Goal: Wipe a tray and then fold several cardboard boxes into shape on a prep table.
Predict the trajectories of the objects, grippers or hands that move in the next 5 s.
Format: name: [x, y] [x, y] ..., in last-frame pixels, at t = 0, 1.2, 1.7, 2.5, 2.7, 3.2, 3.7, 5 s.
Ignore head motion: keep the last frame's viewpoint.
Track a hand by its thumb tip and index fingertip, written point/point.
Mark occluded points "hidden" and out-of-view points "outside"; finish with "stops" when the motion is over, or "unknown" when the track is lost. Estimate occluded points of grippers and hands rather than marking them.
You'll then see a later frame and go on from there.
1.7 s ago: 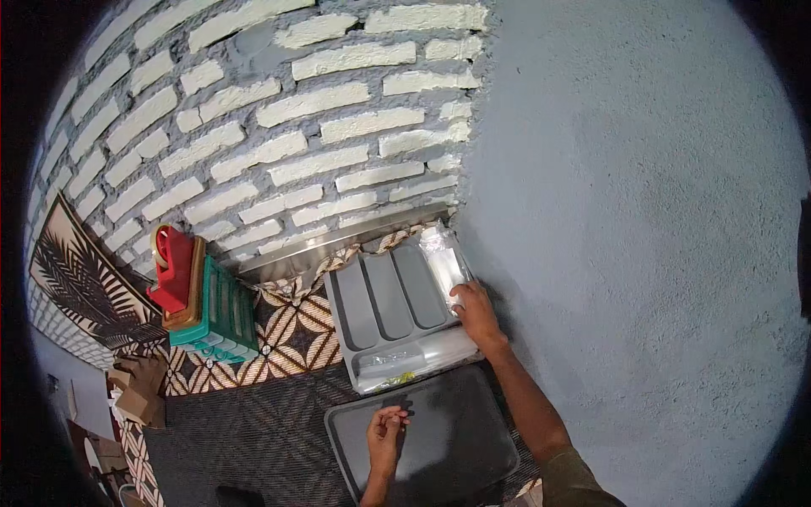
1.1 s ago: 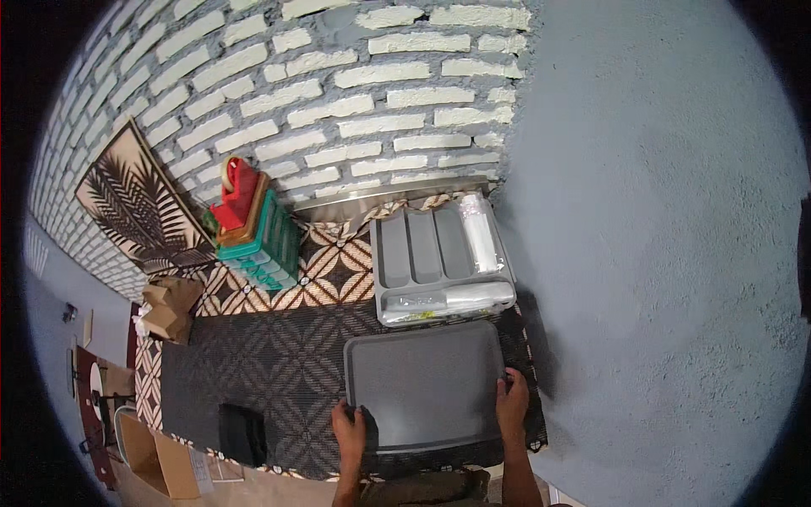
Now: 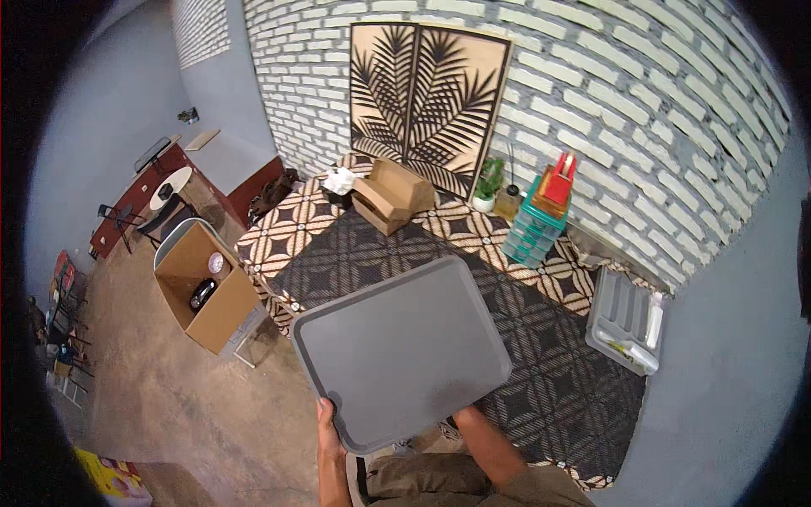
gray serving tray: [400, 354] [461, 376] [438, 369] [441, 356] [409, 338] [421, 360] [426, 326] [592, 401]
folded black cloth: hidden [540, 337] [482, 331] [452, 308] [493, 332] [491, 297] [527, 335] [495, 345]
left hand: [320, 396]/[329, 382] [382, 388]/[400, 377] [368, 391]/[377, 380] [361, 385]/[373, 369] [337, 382]/[350, 364] [353, 392]/[355, 384] [314, 373]/[334, 355] [533, 387]/[534, 370]
right hand: [449, 369]/[438, 362] [450, 380]/[455, 347] [449, 365]/[464, 331] [424, 351]/[433, 308] [462, 362]/[484, 332] [453, 330]/[473, 292] [530, 346]/[533, 345] [617, 427]/[623, 420]

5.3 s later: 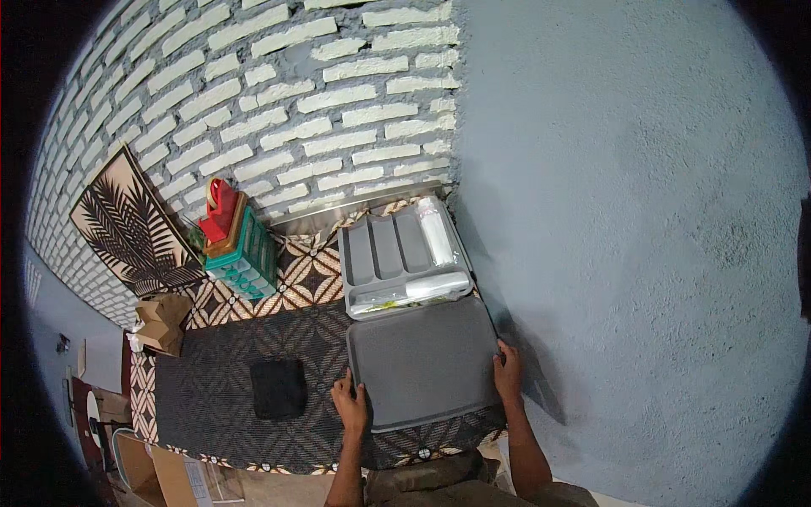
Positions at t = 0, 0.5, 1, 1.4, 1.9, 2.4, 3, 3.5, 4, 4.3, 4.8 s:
folded black cloth: [278, 388] [278, 388] [278, 388] [278, 388] [278, 388] [304, 378] [354, 395] [389, 392] stops
left hand: [361, 388]/[348, 372] [360, 386]/[348, 371] [352, 412]/[341, 394] [316, 439]/[318, 435] [237, 454]/[256, 437] [246, 440]/[259, 432] [306, 407]/[330, 396] [309, 412]/[326, 399] [227, 411]/[242, 399] [169, 385]/[174, 378] [170, 348]/[171, 346]
right hand: [495, 357]/[500, 341] [495, 358]/[501, 343] [448, 377]/[455, 354] [415, 384]/[418, 369] [239, 450]/[234, 430] [321, 377]/[345, 371] [384, 398]/[388, 380] [321, 419]/[327, 396] [256, 400]/[260, 384] [205, 379]/[208, 365] [192, 347]/[206, 341]

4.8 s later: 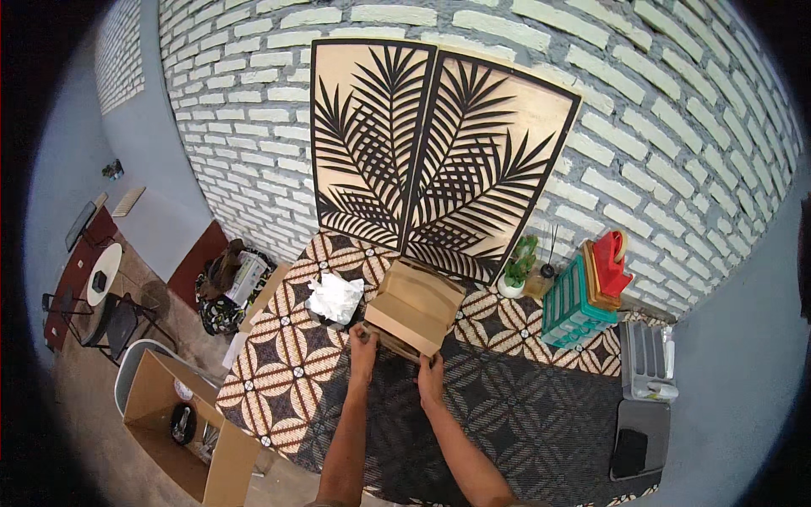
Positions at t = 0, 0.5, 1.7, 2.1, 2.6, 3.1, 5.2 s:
brown cardboard food box: [413, 308] [482, 385] [582, 459] [630, 460] [640, 442] [649, 452] [634, 450]
brown cardboard food box: hidden [488, 344] [539, 433] stops
left hand: [374, 331]/[365, 323] [442, 418]/[425, 407] [529, 469]/[534, 463] [565, 466]/[566, 464] [596, 455]/[579, 442] [612, 480]/[612, 467] [597, 467]/[584, 443]
right hand: [423, 351]/[435, 349] [505, 426]/[502, 421] [580, 452]/[590, 435] [655, 451]/[646, 423] [639, 463]/[624, 435] [638, 461]/[638, 430] [637, 462]/[636, 449]

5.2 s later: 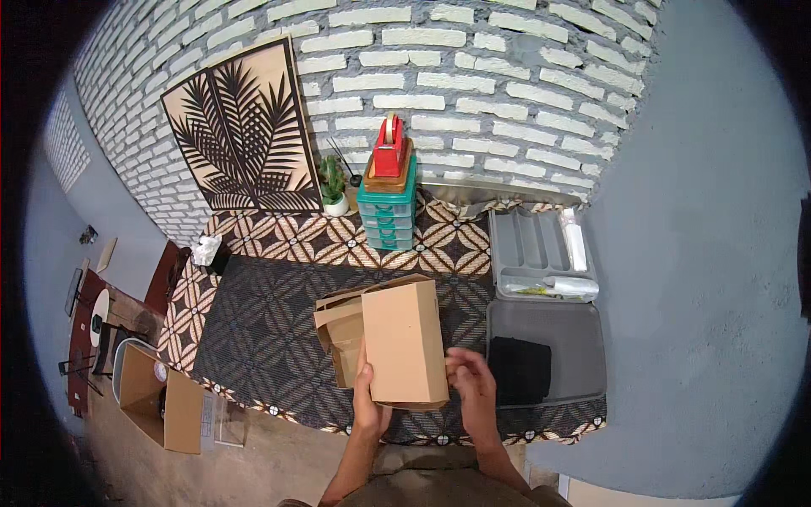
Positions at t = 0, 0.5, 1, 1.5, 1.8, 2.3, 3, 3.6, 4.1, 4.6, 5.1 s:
brown cardboard food box: [403, 343] [407, 353] [430, 371] [461, 303] [466, 268] [481, 246] [479, 224] [472, 226] stops
brown cardboard food box: [341, 336] [341, 336] [341, 336] [341, 336] [341, 336] [341, 336] [341, 336] [341, 336] [364, 338] [360, 349] [405, 359]
left hand: [368, 364]/[372, 338] [369, 372]/[379, 346] [394, 381]/[393, 351] [453, 337]/[456, 309] [447, 285]/[440, 270] [453, 231]/[456, 230] [451, 197]/[453, 199] [446, 275]/[453, 273] [321, 338]/[311, 322] [301, 341]/[294, 328] [334, 347]/[333, 335]
right hand: [458, 372]/[455, 353] [448, 373]/[444, 357] [468, 349]/[466, 342] [464, 326]/[483, 304] [478, 276]/[491, 266] [453, 285]/[463, 260] [446, 252]/[456, 228] [449, 266]/[454, 250] [403, 331]/[410, 315] [406, 337]/[412, 320] [518, 356]/[479, 318]

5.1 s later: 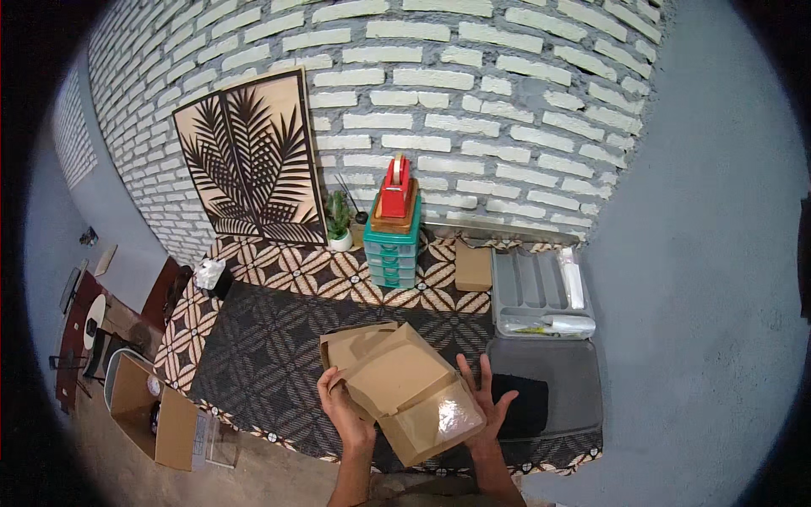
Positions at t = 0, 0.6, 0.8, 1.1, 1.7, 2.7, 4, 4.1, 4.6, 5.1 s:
brown cardboard food box: [408, 394] [436, 372] [447, 380] [448, 375] [445, 365] [411, 374] [456, 319] [450, 308] [437, 293] [435, 280]
left hand: [339, 380]/[339, 369] [389, 406]/[374, 384] [423, 425]/[406, 398] [430, 429]/[420, 402] [414, 414]/[413, 393] [378, 397]/[388, 377] [459, 372]/[448, 326] [451, 358]/[442, 320] [434, 337]/[419, 327] [429, 322]/[417, 316]
right hand: [518, 393]/[480, 357] [476, 397]/[468, 375] [466, 396]/[475, 371] [467, 399]/[478, 366] [427, 419]/[444, 391] [452, 405]/[447, 391] [461, 337]/[479, 317] [459, 323]/[474, 308] [443, 310]/[455, 295] [426, 315]/[425, 295]

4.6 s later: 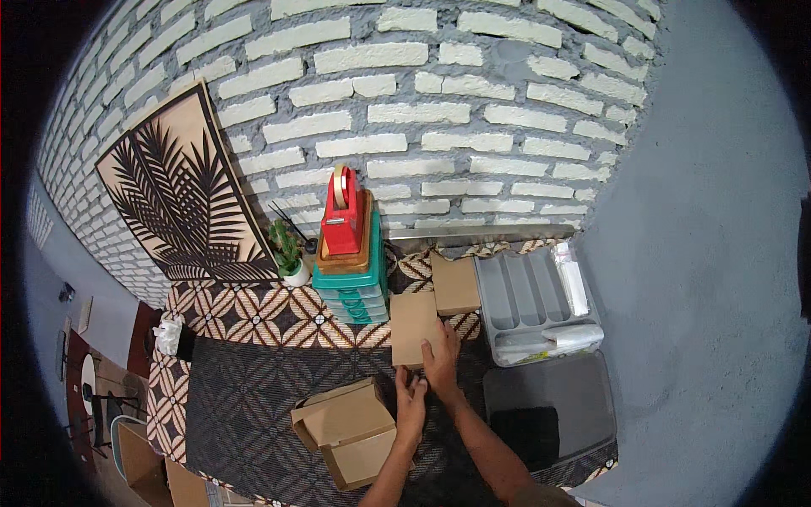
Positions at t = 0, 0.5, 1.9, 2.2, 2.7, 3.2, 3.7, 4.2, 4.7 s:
brown cardboard food box: [414, 328] [409, 308] [411, 298] [412, 289] [415, 281] [409, 286] stops
brown cardboard food box: [347, 432] [347, 432] [347, 432] [347, 432] [347, 432] [347, 432] [356, 437] [354, 456] [412, 442]
left hand: [419, 382]/[400, 367] [410, 363]/[396, 353] [411, 332]/[390, 330] [408, 324]/[387, 320] [415, 316]/[394, 311] [372, 418]/[368, 411] [308, 442]/[298, 435] [283, 461]/[285, 434] [326, 479]/[332, 444]
right hand: [424, 342]/[436, 322] [406, 348]/[401, 326] [440, 278]/[434, 264] [439, 286]/[435, 270] [439, 299]/[442, 280] [416, 379]/[413, 371] [402, 421]/[408, 416] [444, 454]/[423, 416] [498, 453]/[462, 432]

